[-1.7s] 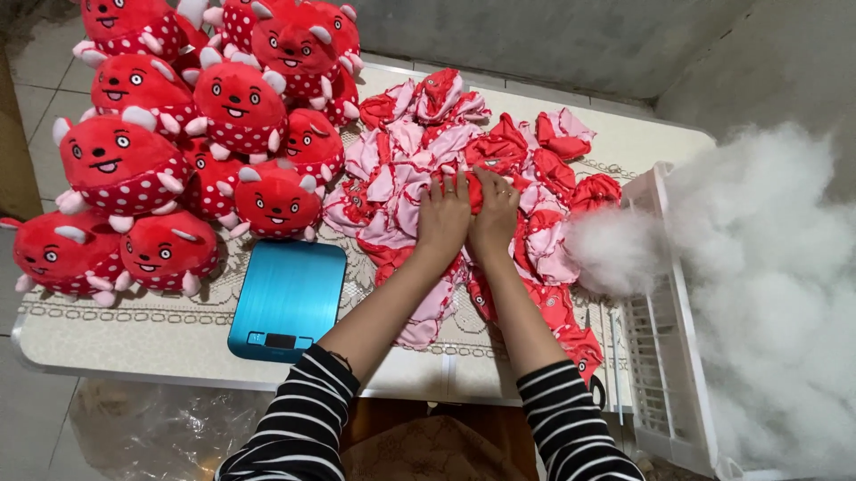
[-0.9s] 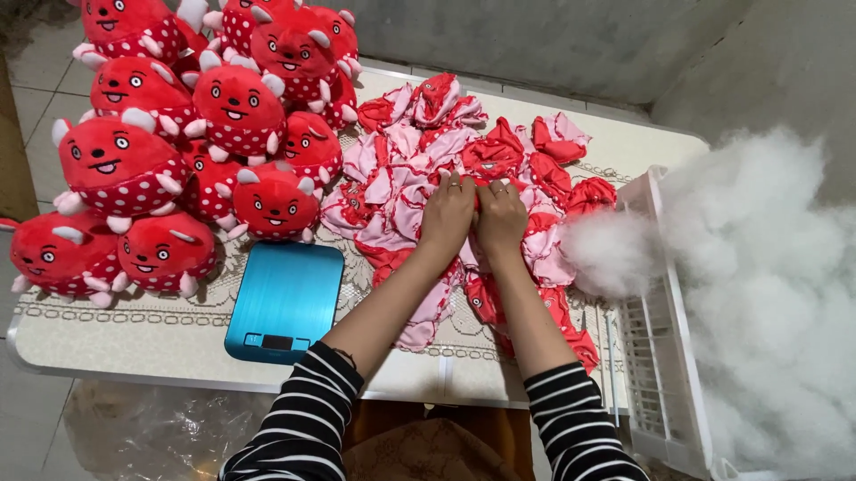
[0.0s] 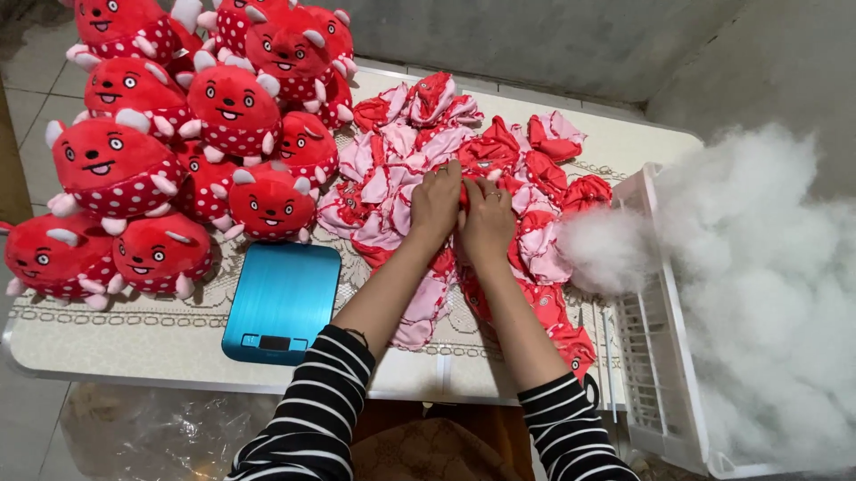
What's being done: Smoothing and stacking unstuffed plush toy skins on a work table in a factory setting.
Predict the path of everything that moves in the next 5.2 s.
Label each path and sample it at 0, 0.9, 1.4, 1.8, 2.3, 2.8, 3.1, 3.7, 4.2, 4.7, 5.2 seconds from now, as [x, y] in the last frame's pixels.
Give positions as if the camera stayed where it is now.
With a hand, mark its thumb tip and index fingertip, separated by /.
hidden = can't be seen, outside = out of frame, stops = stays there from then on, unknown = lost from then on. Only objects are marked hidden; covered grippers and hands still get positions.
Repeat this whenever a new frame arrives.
left hand: [450, 180]/[454, 180] [458, 199]/[454, 183] [459, 199]/[478, 146] [443, 196]/[450, 164] [442, 190]/[451, 171] [446, 200]/[450, 174] [448, 206]/[454, 156] [452, 211]/[460, 183] [454, 212]/[457, 183] [464, 206]/[473, 177] [462, 210]/[470, 184]
right hand: [466, 216]/[467, 183] [471, 197]/[500, 162] [469, 194]/[465, 177] [464, 206]/[470, 165] [452, 215]/[458, 163] [463, 204]/[468, 161] [475, 211]/[480, 167] [465, 217]/[462, 199] [460, 225]/[459, 190] [473, 220]/[478, 191] [467, 224]/[472, 194]

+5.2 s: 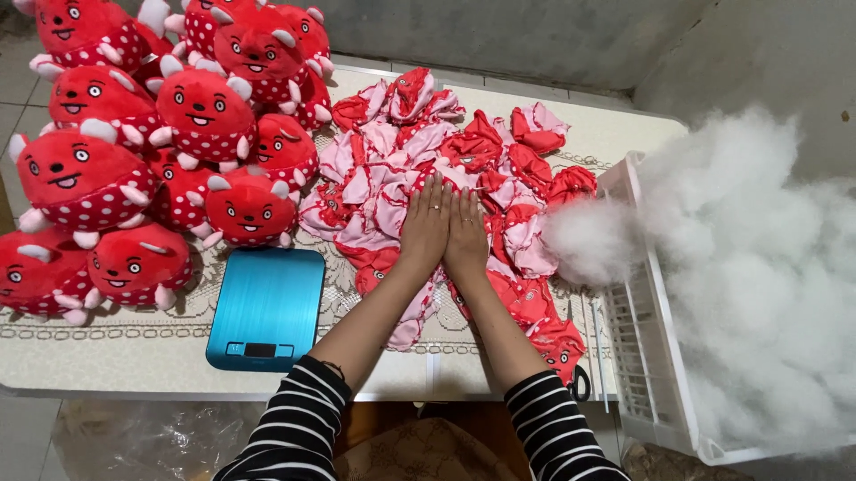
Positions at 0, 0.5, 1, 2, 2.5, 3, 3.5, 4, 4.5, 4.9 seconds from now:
red polka-dot plush toy skin: [448, 198] [466, 209] [461, 203] [461, 203] [461, 203] [456, 198] [453, 196] [455, 189] stops
small tuft of white stuffing: hidden hidden hidden hidden [536, 214] [515, 211] [456, 199] [454, 210] [462, 205] hidden
left hand: [444, 210]/[451, 183] [476, 246]/[469, 189] [557, 262]/[573, 220] [552, 223]/[550, 217] [522, 202]/[521, 197] [505, 202]/[508, 193] [435, 205]/[442, 165] [441, 203]/[436, 167] [453, 208]/[441, 173] [446, 199]/[436, 168]
right hand: [450, 223]/[453, 193] [470, 235]/[477, 195] [577, 245]/[573, 231] [561, 229]/[562, 224] [571, 237]/[574, 224] [516, 216]/[518, 205] [457, 216]/[458, 206] [451, 203]/[451, 196] [463, 206]/[465, 192] [451, 204]/[452, 202]

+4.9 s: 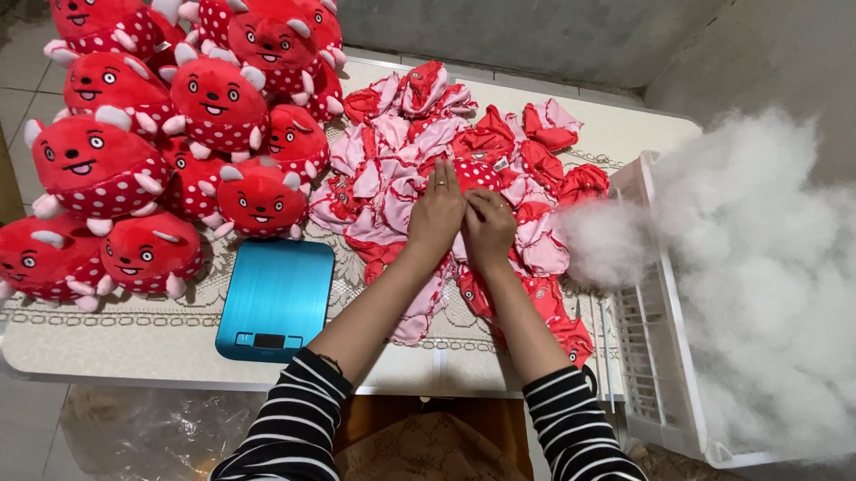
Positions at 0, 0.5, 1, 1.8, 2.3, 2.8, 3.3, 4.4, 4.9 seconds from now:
red polka-dot plush toy skin: [471, 183] [464, 188] [469, 196] stops
left hand: [459, 194]/[450, 163] [460, 208]/[459, 184] [447, 200]/[463, 168] [453, 203]/[468, 185] [461, 218]/[470, 194] [455, 215]/[468, 184] [467, 228]/[472, 201] [464, 232]/[478, 194] [474, 234]/[478, 205]
right hand: [465, 199]/[466, 197] [465, 184]/[475, 174] [484, 208]/[474, 173] [477, 197]/[481, 186] [470, 197]/[480, 169] [467, 203]/[472, 169] [478, 189]/[471, 176] [470, 190]/[475, 182] [478, 195]/[474, 175]

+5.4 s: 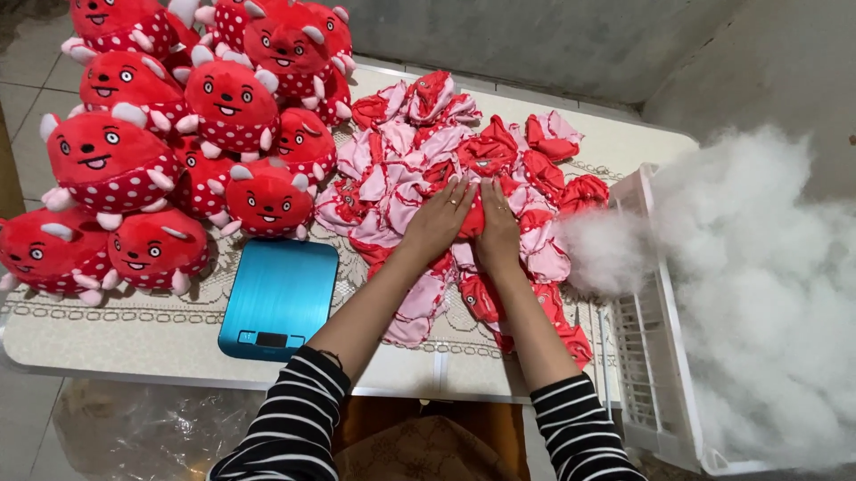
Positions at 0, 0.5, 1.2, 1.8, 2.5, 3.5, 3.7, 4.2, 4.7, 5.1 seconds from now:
red polka-dot plush toy skin: [471, 214] [472, 207] [471, 203] [468, 204] [472, 200] [460, 204] [457, 207] [460, 201] stops
left hand: [457, 217]/[475, 187] [462, 222]/[476, 201] [457, 225]/[472, 198] [460, 228]/[473, 201] [454, 211]/[470, 184] [453, 222]/[454, 206] [455, 218]/[448, 216] [450, 210]/[452, 209] [456, 218]/[450, 218] [453, 215]/[454, 212]
right hand: [474, 217]/[483, 181] [487, 214]/[490, 196] [480, 199]/[485, 189] [484, 190]/[476, 182] [487, 215]/[480, 180] [464, 222]/[466, 218] [456, 230]/[464, 220] [468, 218]/[473, 222] [458, 222]/[468, 225] [467, 221]/[468, 219]

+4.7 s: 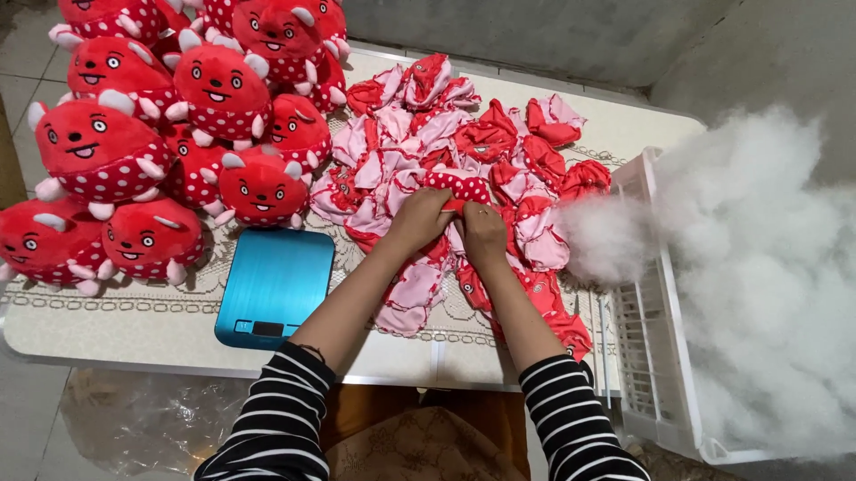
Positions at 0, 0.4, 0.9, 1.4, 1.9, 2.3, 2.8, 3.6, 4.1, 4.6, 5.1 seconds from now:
left hand: [454, 208]/[448, 208] [452, 205]/[453, 201] [451, 207]/[456, 200] [449, 201]/[452, 189] [467, 202]/[472, 184] [450, 189]/[451, 200] [453, 204]/[459, 184] [458, 210]/[462, 193] [455, 201]/[455, 204] [463, 211]/[461, 198] [463, 204]/[461, 193]
right hand: [456, 212]/[466, 215] [466, 211]/[467, 209] [464, 210]/[459, 191] [458, 209]/[455, 197] [478, 212]/[477, 206] [464, 209]/[466, 191] [475, 211]/[475, 200] [476, 207]/[471, 195] [470, 214]/[470, 191] [478, 209]/[471, 197] [475, 207]/[469, 192]

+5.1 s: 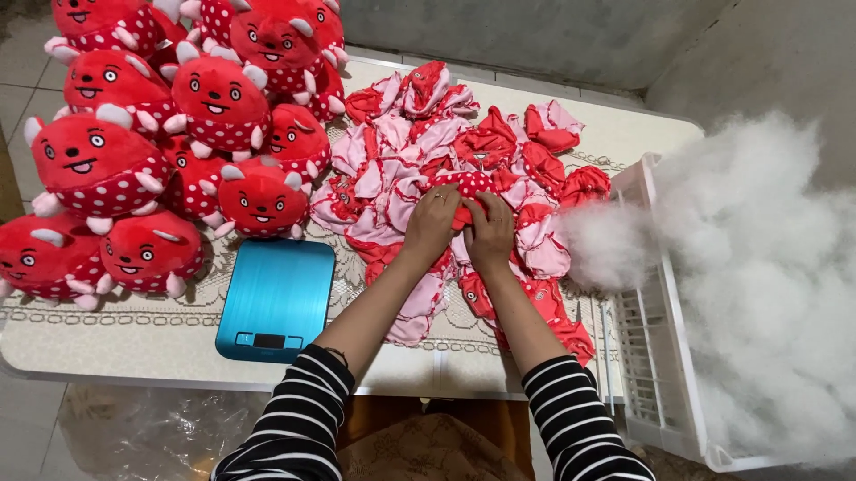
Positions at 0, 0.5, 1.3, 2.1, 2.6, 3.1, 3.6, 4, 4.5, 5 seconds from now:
red polka-dot plush toy skin: [463, 194] [463, 198] [466, 196] [488, 203] [473, 197] stops
small tuft of white stuffing: hidden hidden hidden hidden hidden hidden [563, 229] [549, 217] [496, 189] [486, 213]
left hand: [460, 212]/[458, 201] [453, 215]/[458, 202] [462, 207]/[468, 180] [474, 213]/[501, 190] [562, 248]/[581, 214] [571, 226]/[576, 216] [553, 220]/[550, 219] [546, 209]/[531, 199] [483, 208]/[485, 174] [471, 213]/[466, 172]
right hand: [472, 215]/[466, 200] [476, 217]/[473, 211] [475, 213]/[468, 195] [500, 221]/[497, 190] [574, 236]/[573, 228] [581, 234]/[582, 223] [578, 225]/[578, 221] [559, 227]/[584, 191] [511, 196]/[508, 181] [478, 213]/[485, 213]

